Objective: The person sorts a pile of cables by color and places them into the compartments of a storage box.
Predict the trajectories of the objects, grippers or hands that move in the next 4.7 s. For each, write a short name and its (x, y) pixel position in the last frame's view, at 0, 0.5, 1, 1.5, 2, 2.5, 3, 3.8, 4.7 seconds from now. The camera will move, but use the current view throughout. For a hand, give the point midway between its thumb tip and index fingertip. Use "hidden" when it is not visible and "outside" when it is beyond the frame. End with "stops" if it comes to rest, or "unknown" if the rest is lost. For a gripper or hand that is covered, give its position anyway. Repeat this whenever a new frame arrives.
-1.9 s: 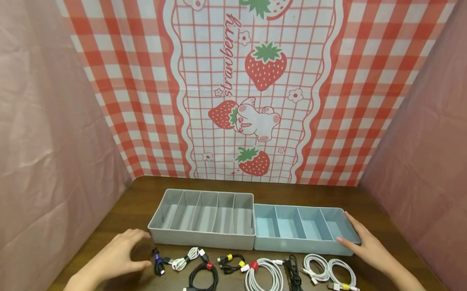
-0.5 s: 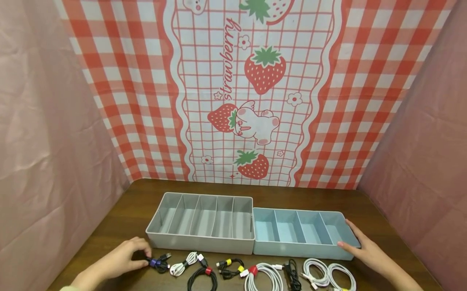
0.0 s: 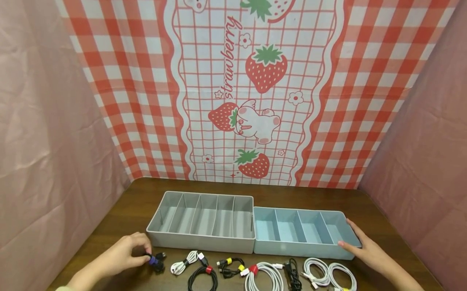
black cable with blue tie: (155, 261) (155, 253) (154, 238) (156, 226) (165, 215) (169, 210) (173, 208) (178, 209) (183, 213)
left hand: (157, 255) (156, 246) (156, 231) (159, 218) (168, 209) (173, 203) (177, 201) (183, 203) (189, 208)

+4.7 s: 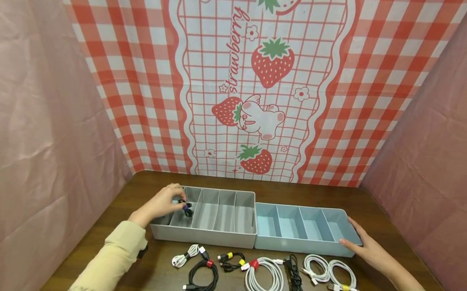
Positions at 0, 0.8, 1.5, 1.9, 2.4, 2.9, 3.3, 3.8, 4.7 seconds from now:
left hand: (191, 202) (192, 205) (192, 204) (192, 203) (193, 202) (196, 208) (200, 214) (202, 228) (212, 255)

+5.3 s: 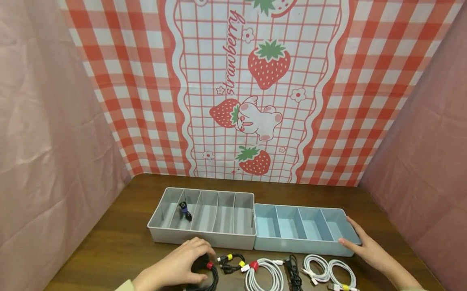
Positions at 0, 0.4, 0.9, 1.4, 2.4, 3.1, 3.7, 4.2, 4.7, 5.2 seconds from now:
black cable with red tie: (206, 276) (206, 276) (205, 277) (205, 277) (204, 276) (205, 271) (207, 260) (207, 251) (206, 243) (204, 231)
left hand: (217, 265) (217, 268) (217, 268) (217, 266) (215, 264) (213, 258) (214, 248) (214, 240) (212, 232) (209, 219)

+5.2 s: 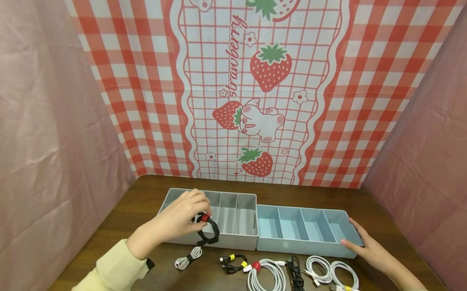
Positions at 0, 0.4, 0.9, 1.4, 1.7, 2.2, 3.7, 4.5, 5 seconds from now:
black cable with red tie: (207, 230) (206, 221) (206, 213) (206, 207) (208, 203) (207, 199) (208, 204) (208, 207) (208, 210)
left hand: (212, 219) (211, 210) (209, 204) (210, 197) (209, 194) (209, 191) (212, 198) (210, 201) (210, 204)

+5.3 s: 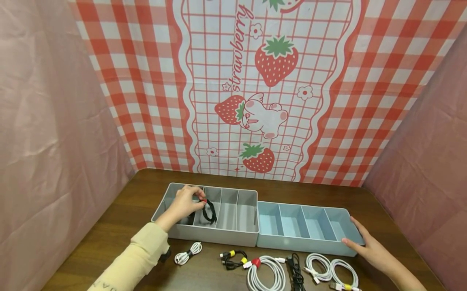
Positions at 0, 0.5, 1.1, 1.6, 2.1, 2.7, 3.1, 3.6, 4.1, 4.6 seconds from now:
left hand: (211, 200) (210, 200) (209, 201) (213, 205) (216, 210) (219, 217) (222, 226) (227, 236) (230, 247) (230, 254)

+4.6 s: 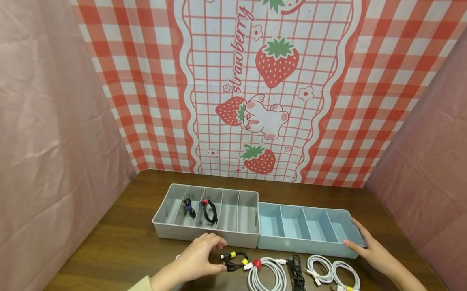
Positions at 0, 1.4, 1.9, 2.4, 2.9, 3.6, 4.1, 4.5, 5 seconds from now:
black cable with yellow ties: (236, 261) (235, 261) (234, 263) (234, 263) (234, 262) (232, 259) (231, 258) (231, 254) (231, 246)
left hand: (231, 255) (230, 261) (228, 261) (230, 262) (230, 258) (231, 252) (231, 250) (230, 247) (230, 239)

